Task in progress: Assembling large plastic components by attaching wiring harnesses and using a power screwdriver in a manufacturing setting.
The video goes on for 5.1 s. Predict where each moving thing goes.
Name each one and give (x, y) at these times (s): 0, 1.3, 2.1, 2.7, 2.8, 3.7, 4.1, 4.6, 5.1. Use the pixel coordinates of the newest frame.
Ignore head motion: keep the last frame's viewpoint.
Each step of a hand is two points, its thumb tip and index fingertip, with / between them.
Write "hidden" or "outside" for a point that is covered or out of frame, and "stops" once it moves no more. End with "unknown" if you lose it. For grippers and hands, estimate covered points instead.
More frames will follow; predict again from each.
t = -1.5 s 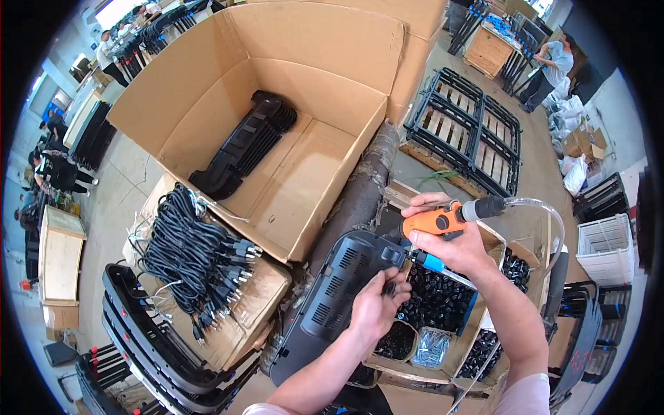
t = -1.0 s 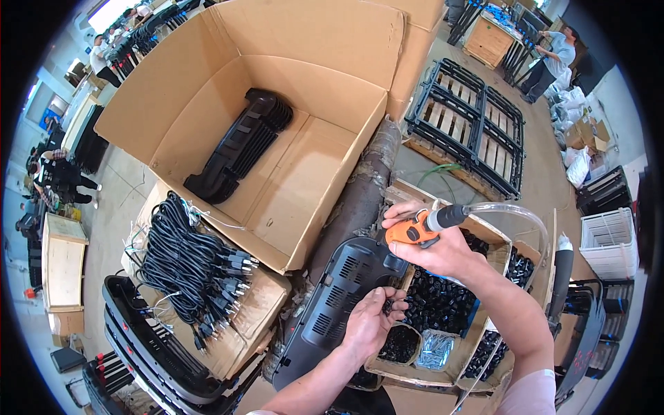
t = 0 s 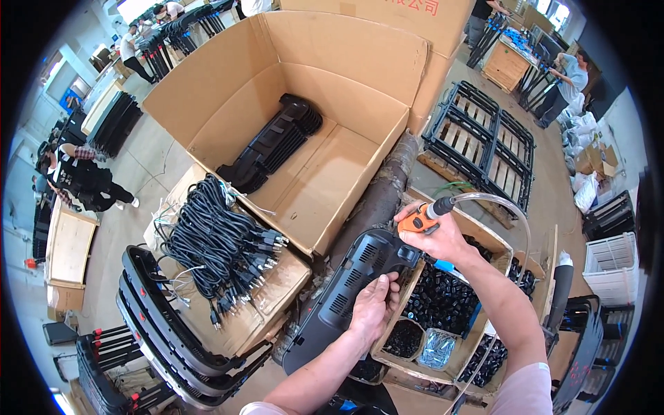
orange power screwdriver: (421, 219) (384, 236) (374, 228) (476, 409) outside (473, 317) (462, 312) stops
metal frame with black vented console: (342, 296) (327, 310) (339, 309) stops
small black plastic cap: hidden hidden hidden hidden hidden hidden (425, 314) (416, 343) (396, 366)
left hand: (384, 277)/(396, 278) (368, 262)/(380, 257) (354, 342)/(368, 345) (383, 364)/(382, 367) (379, 364)/(376, 366) (420, 297)/(419, 285) (423, 302)/(427, 308) (418, 337)/(421, 335) (393, 365)/(395, 364)
right hand: (404, 237)/(403, 221) (364, 254)/(363, 235) (360, 248)/(360, 227) (456, 409)/(480, 387) outside/(485, 397) (462, 314)/(472, 304) (436, 338)/(440, 329) (432, 344)/(433, 340) (412, 373)/(416, 368)

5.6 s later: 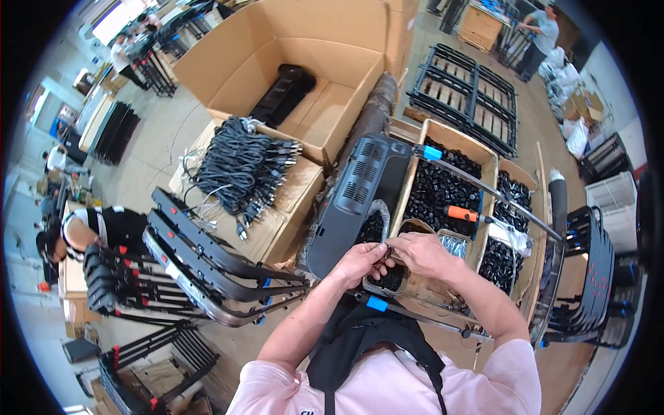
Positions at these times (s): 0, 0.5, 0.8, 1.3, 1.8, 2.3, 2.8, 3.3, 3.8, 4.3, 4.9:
small black plastic cap: (388, 250) hidden hidden hidden (349, 240) (354, 234) hidden hidden hidden hidden hidden
left hand: (384, 246)/(391, 255) (348, 246)/(359, 253) (325, 250)/(337, 252) (326, 263)/(333, 257) (341, 242)/(350, 236) (348, 233)/(359, 234) (344, 210)/(362, 214) (359, 231)/(370, 232) (390, 241)/(395, 246) (411, 231)/(414, 237) (411, 221)/(409, 224)
right hand: (399, 254)/(393, 249) (355, 258)/(351, 245) (333, 247)/(333, 236) (329, 230)/(327, 221) (354, 230)/(350, 229) (358, 227)/(357, 223) (358, 170)/(359, 160) (358, 165)/(348, 150) (412, 246)/(398, 240) (411, 243)/(412, 242) (418, 238)/(416, 235)

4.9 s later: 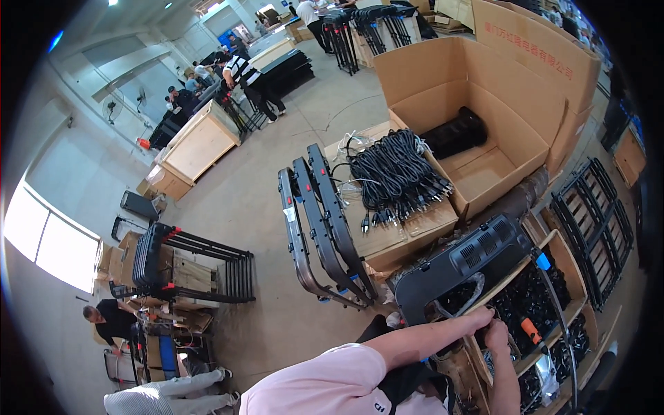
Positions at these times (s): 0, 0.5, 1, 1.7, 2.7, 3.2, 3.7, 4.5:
orange power screwdriver: (531, 331) (531, 331) (533, 325) (553, 330) (532, 291) (528, 232) (521, 221) (516, 212)
metal frame with black vented console: (460, 265) (460, 265) (460, 265) (460, 265) (460, 265) (458, 263) (457, 257) (449, 249)
left hand: (494, 310)/(490, 312) (491, 308)/(496, 314) (491, 322)/(494, 330) (494, 294)/(499, 300) (494, 265)/(503, 271) (485, 283)/(492, 291) (482, 271)/(490, 277) (479, 243)/(486, 248)
right hand: (487, 328)/(488, 325) (502, 330)/(505, 324) (527, 319)/(537, 320) (542, 321)/(555, 314) (521, 285)/(538, 275) (512, 228)/(525, 215) (507, 219)/(518, 207) (502, 215)/(510, 203)

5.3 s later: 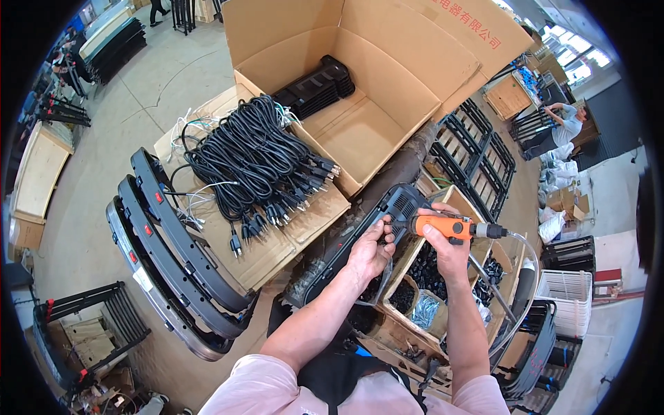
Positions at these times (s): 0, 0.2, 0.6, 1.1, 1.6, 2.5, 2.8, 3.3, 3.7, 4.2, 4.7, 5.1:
orange power screwdriver: (445, 227) (440, 221) (427, 212) (419, 202) (420, 288) (386, 282) (374, 276) (386, 292) (393, 315) (375, 303) (351, 298) (390, 314)
metal frame with black vented console: (348, 252) (348, 252) (358, 254) (360, 257) (363, 252) (352, 260) (346, 264) (347, 266) (347, 266) (347, 266) (352, 258) (360, 255)
left hand: (378, 219)/(387, 218) (381, 225)/(394, 226) (393, 254)/(402, 256) (374, 276)/(385, 276) (347, 265)/(358, 266) (351, 289)/(363, 292) (344, 294)/(356, 296) (334, 288)/(345, 293) (332, 282)/(343, 285) (329, 279)/(340, 274) (337, 290)/(350, 289) (350, 300)/(359, 302)
right hand: (427, 228)/(435, 206) (420, 222)/(430, 201) (407, 214)/(417, 194) (398, 207)/(403, 196) (402, 288)/(412, 258) (366, 282)/(375, 256) (355, 278)/(360, 258) (364, 292)/(374, 264) (374, 314)/(385, 286) (357, 302)/(368, 275) (337, 298)/(341, 279) (372, 314)/(387, 285)

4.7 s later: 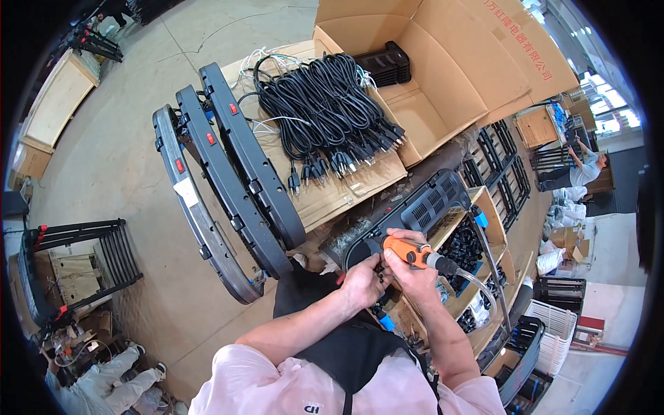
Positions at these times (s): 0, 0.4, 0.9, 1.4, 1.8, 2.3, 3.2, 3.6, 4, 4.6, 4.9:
orange power screwdriver: (410, 252) (447, 271) (447, 414) (402, 347) (402, 317) stops
metal frame with black vented console: (402, 222) (405, 223) (405, 223) (401, 215) (395, 220) (404, 223) hidden (83, 311) (227, 280) (211, 232) (225, 231)
left hand: (375, 253)/(388, 255) (385, 266)/(394, 269) (441, 269)/(442, 266) (395, 330)/(377, 318) (399, 326)/(377, 319) (388, 312)/(377, 305) (192, 392)/(194, 377) (105, 316)/(105, 301) (146, 243)/(146, 233) (167, 177)/(168, 172) (172, 171)/(182, 161)
right hand: (389, 254)/(398, 235) (424, 272)/(440, 248) (435, 413)/(442, 407) (398, 343)/(394, 339) (386, 376)/(378, 369) (484, 234)/(480, 242) unknown

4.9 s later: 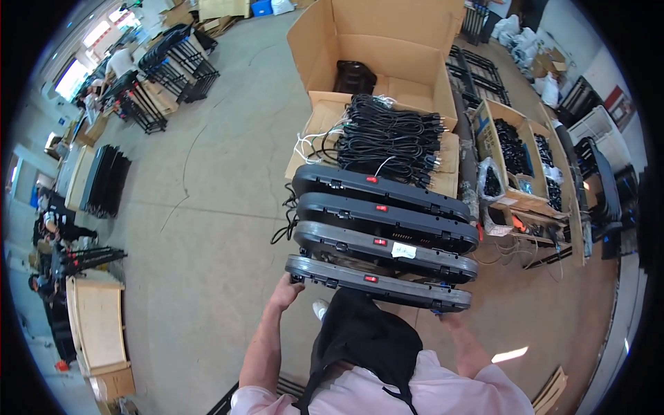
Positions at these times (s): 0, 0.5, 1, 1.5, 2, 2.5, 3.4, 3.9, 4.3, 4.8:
metal frame with black vented console: (376, 284) (380, 278) (372, 301) (360, 327) (278, 298) (229, 217) (232, 110) (286, 77) (304, 60) (338, 65)
metal frame with white-labeled console: (386, 248) (386, 248) (377, 271) (362, 297) (267, 266) (221, 184) (239, 87) (293, 56) (313, 39) (348, 42)
left hand: (298, 286)/(295, 273) (302, 255)/(308, 258) (293, 257)/(306, 266) (282, 260)/(298, 272) (219, 226)/(237, 232) (188, 152)/(201, 162) (236, 67)/(236, 74) (289, 45)/(288, 56) (314, 36)/(311, 43) (345, 45)/(340, 50)
right hand: (434, 301)/(432, 295) (448, 289)/(440, 289) unknown

